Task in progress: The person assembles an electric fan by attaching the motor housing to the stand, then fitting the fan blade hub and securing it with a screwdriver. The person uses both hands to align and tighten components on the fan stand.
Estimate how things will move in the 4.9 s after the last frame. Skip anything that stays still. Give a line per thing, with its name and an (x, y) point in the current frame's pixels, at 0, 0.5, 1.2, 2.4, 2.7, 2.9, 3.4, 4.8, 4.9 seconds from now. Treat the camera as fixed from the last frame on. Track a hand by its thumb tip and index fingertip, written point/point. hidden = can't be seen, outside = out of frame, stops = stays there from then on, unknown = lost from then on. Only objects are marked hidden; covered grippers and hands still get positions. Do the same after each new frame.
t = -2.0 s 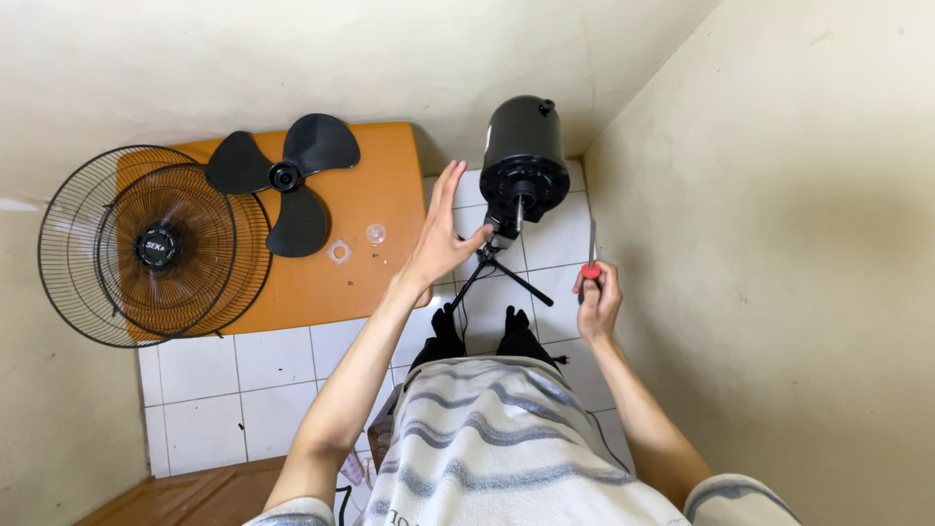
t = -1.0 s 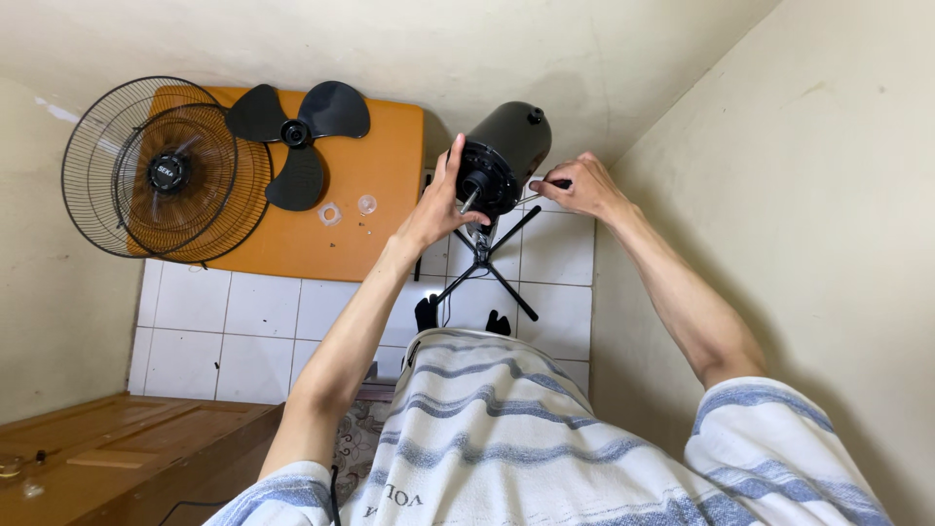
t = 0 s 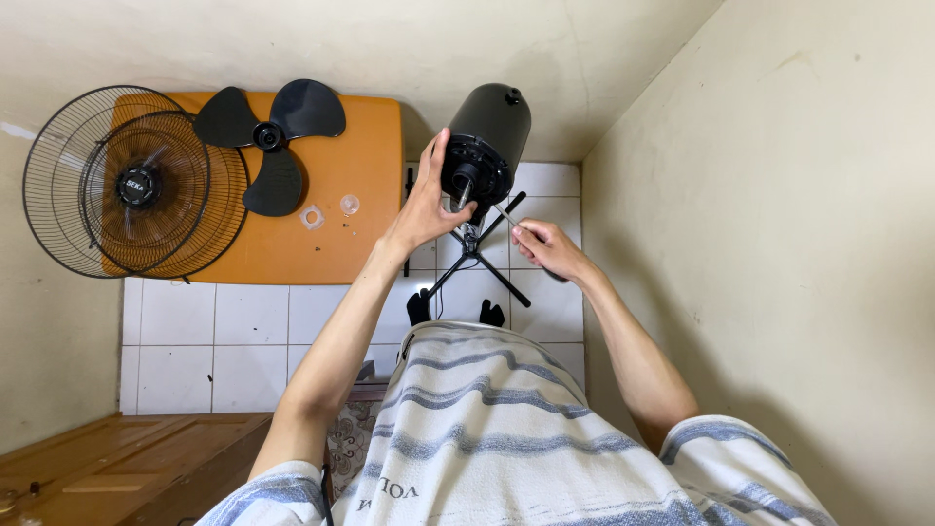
red and black screwdriver: (523, 234) (547, 258) (498, 210) (500, 216) (509, 237) (507, 231) (533, 223) (487, 142) (486, 136)
black fan motor on stand: (482, 156) (480, 153) (462, 150) (472, 150) (469, 152) (470, 151) (467, 151) (446, 110) (445, 103)
left hand: (475, 207)/(442, 128) (481, 181)/(437, 116) (466, 187)/(450, 158) (468, 190)/(450, 161) (464, 195)/(442, 152) (466, 192)/(449, 156) (468, 204)/(419, 131) (464, 155)/(410, 122) (464, 153)/(409, 115)
right hand: (515, 227)/(519, 245) (529, 244)/(532, 262) (465, 203)/(474, 208) (469, 210)/(476, 215) (506, 217)/(501, 228) (502, 224)/(496, 234) (518, 202)/(512, 207) (458, 162)/(462, 79) (457, 157)/(462, 72)

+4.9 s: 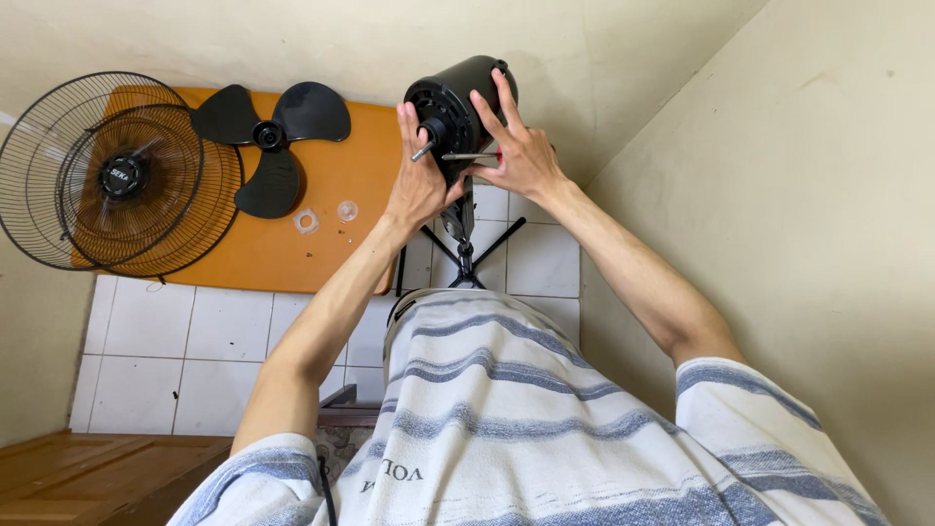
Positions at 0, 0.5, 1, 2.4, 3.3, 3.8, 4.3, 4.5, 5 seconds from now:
red and black screwdriver: (494, 156) (497, 154) (497, 169) (485, 149) (482, 157) (482, 150) (489, 165) (484, 172) (518, 189)
black fan motor on stand: (456, 121) (455, 123) (453, 136) (443, 118) (440, 117) (443, 117) (443, 133) (445, 135) (453, 144)
left hand: (469, 174)/(421, 128) (448, 195)/(419, 126) (446, 194)/(436, 144) (441, 169)/(432, 139) (464, 195)/(387, 108) (459, 186)/(411, 102) (444, 197)/(387, 110) (444, 196)/(420, 131) (409, 183)/(415, 121)
right hand: (463, 176)/(476, 92) (462, 179)/(480, 91) (457, 197)/(483, 119) (454, 182)/(477, 91) (461, 184)/(476, 99) (455, 187)/(477, 95) (462, 204)/(472, 114) (459, 206)/(476, 120) (477, 194)/(508, 133)

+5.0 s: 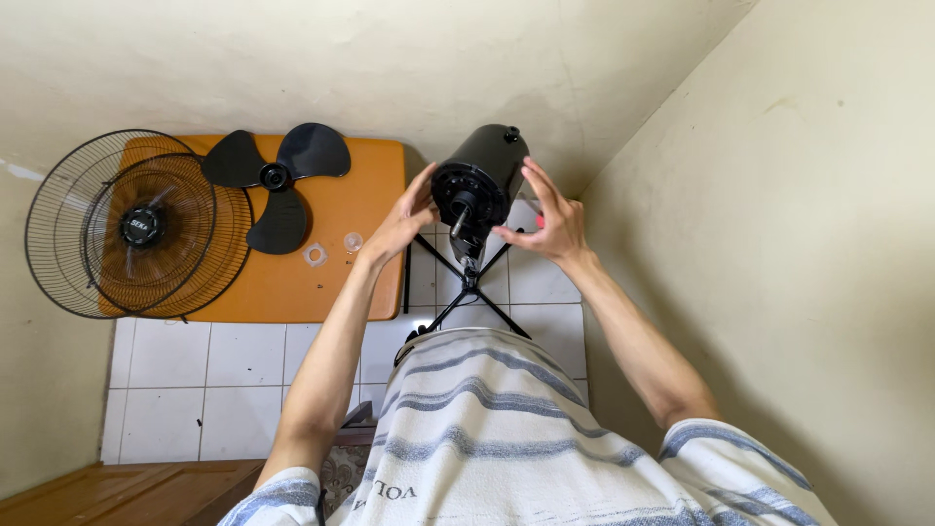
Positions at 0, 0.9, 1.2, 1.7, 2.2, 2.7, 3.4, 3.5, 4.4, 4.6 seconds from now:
red and black screwdriver: (539, 221) (535, 258) (540, 246) (506, 261) (508, 269) (514, 247) (366, 220) (353, 218) (351, 221) (372, 229)
black fan motor on stand: (478, 184) (497, 204) (487, 210) (468, 210) (463, 213) (466, 178) stops
left hand: (435, 218)/(436, 161) (487, 220)/(472, 192) (454, 178)/(453, 170) (459, 199)/(445, 173) (447, 217)/(443, 177) (421, 213)/(415, 169) (303, 198)/(280, 163) (294, 197)/(271, 162) (303, 215)/(284, 186) (311, 231)/(293, 204)
right hand: (500, 226)/(527, 171) (525, 214)/(516, 202) (525, 203)/(517, 211) (492, 220)/(496, 208) (496, 232)/(515, 212) (530, 229)/(519, 225) (357, 200)/(353, 185) (341, 198)/(342, 180) (348, 207)/(346, 196) (363, 221)/(366, 210)

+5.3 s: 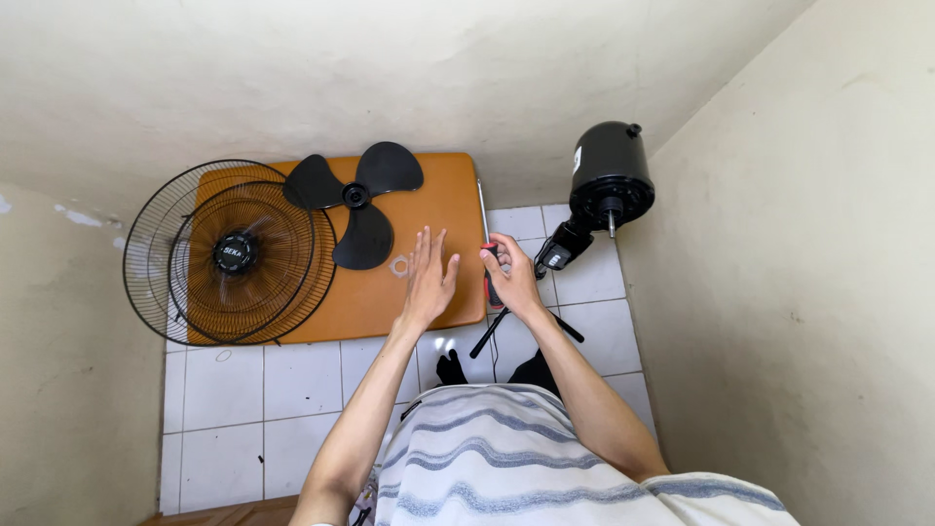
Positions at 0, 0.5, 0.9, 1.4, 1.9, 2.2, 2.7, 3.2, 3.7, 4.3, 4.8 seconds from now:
red and black screwdriver: (489, 250) (693, 193) (629, 198) (599, 234) (594, 215) (603, 199) (596, 209) (473, 247) (433, 300) (433, 315) (431, 308)
black fan motor on stand: (609, 186) (607, 182) (588, 186) (563, 207) (551, 197) (560, 191) (551, 226) stops
left hand: (456, 259)/(441, 231) (569, 160)/(543, 160) (577, 160)/(556, 178) (538, 205)/(527, 179) (532, 180)/(513, 165) (544, 165)/(539, 145) (505, 211)/(493, 175) (389, 252)/(374, 218) (376, 315)/(365, 287) (390, 323)/(379, 295) (389, 320)/(375, 292)
right hand: (484, 253)/(490, 235) (674, 172)/(666, 194) (615, 176)/(606, 197) (574, 227)/(592, 207) (577, 201)/(577, 192) (592, 186)/(591, 183) (582, 211)/(589, 192) (457, 252)/(469, 235) (422, 303)/(436, 293) (422, 318)/(436, 306) (420, 311)/(432, 301)

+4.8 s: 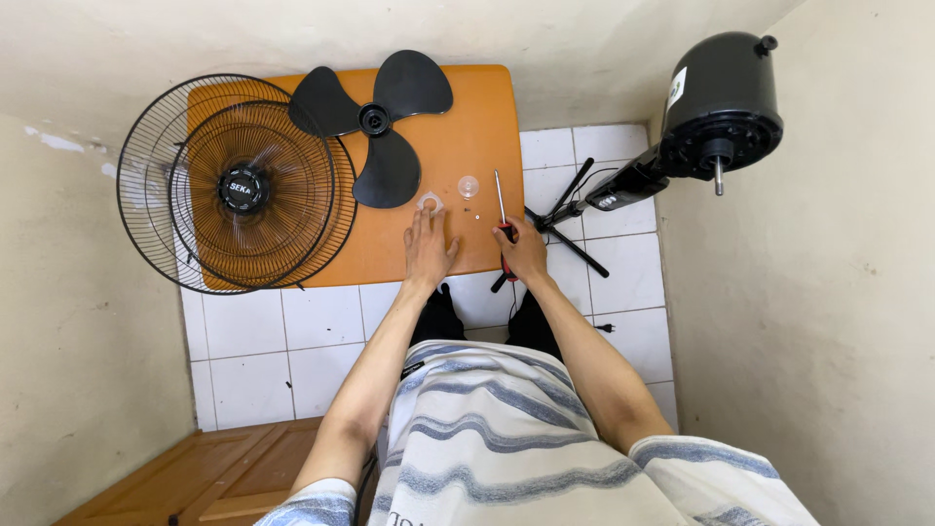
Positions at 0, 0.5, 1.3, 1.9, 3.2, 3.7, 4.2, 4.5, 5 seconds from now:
red and black screwdriver: (505, 228) (485, 232) (498, 219) (500, 218) (527, 204) (536, 207) (564, 197) (579, 214) (590, 232)
small silver screw: (476, 216) (476, 216) (476, 216) (478, 220) (501, 201) (505, 205) (525, 181) (526, 161) (542, 158)
left hand: (457, 241)/(441, 210) (436, 259)/(422, 230) (459, 236)/(452, 214) (457, 225)/(451, 208) (488, 203)/(490, 198) (496, 209)/(494, 203) (520, 186)/(513, 179) (511, 157)/(521, 159) (523, 152)/(536, 171)
right hand: (494, 231)/(505, 221) (480, 241)/(487, 227) (487, 227)/(497, 214) (484, 220)/(482, 223) (503, 203)/(506, 193) (510, 205)/(514, 199) (541, 196)/(540, 188) (574, 228)/(565, 199) (585, 250)/(588, 209)

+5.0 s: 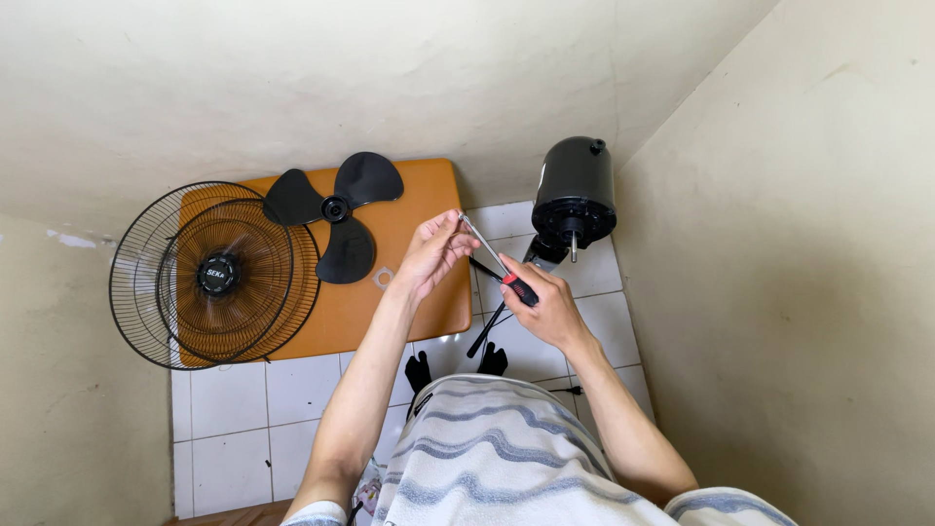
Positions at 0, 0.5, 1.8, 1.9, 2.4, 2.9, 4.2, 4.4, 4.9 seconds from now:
red and black screwdriver: (505, 273) (524, 276) (572, 325) (573, 329) (572, 307) (570, 304) (573, 296) stops
black fan motor on stand: (573, 202) (573, 202) (572, 198) (574, 201) (574, 190) (572, 192) (570, 177) stops
small silver screw: (462, 215) (479, 219) (589, 238) (592, 245) (586, 226) (583, 222) (585, 214) stops
left hand: (450, 211)/(463, 226) (470, 212)/(479, 222) (565, 273)/(538, 184) (570, 270)/(545, 180) (564, 253)/(549, 161) (557, 253)/(542, 161) (537, 173)/(548, 145) (535, 168)/(547, 142) (543, 167)/(552, 140)
right hand: (504, 289)/(501, 254) (522, 291)/(520, 256) (560, 331)/(577, 299) (562, 334)/(578, 303) (567, 307)/(575, 279) (566, 300)/(574, 273) (573, 289)/(577, 265) stops

